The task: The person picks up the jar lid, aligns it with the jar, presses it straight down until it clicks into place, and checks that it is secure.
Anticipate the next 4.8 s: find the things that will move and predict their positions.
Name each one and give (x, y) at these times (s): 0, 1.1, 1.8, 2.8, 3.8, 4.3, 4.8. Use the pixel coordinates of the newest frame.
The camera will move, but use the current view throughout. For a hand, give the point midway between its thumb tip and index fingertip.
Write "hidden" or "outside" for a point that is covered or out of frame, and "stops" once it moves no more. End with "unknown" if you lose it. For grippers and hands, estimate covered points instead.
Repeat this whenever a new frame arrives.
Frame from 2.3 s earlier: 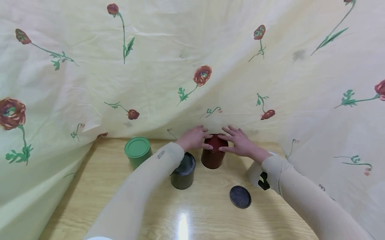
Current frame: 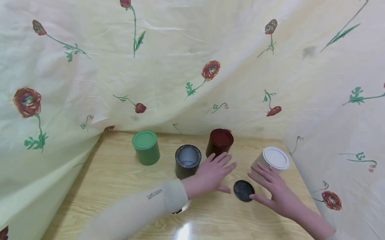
round black jar lid: (244, 191) (244, 191) (244, 191) (240, 195) (242, 190) (246, 183) (234, 174)
left hand: (241, 178) (240, 188) (242, 189) (241, 194) (242, 190) (245, 182) (234, 173)
right hand: (255, 186) (261, 202) (259, 200) (252, 199) (256, 194) (261, 187) (249, 177)

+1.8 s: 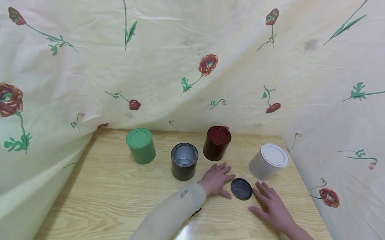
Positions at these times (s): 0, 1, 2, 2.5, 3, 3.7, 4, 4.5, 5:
round black jar lid: (241, 189) (238, 194) (240, 189) (244, 183) (232, 174) (202, 159) (193, 153) (187, 151) (184, 153)
left hand: (240, 187) (239, 192) (240, 188) (244, 181) (232, 172) (202, 158) (193, 153) (186, 151) (184, 152)
right hand: (257, 199) (251, 198) (254, 193) (260, 186) (248, 176) (217, 158) (207, 154) (201, 151) (199, 153)

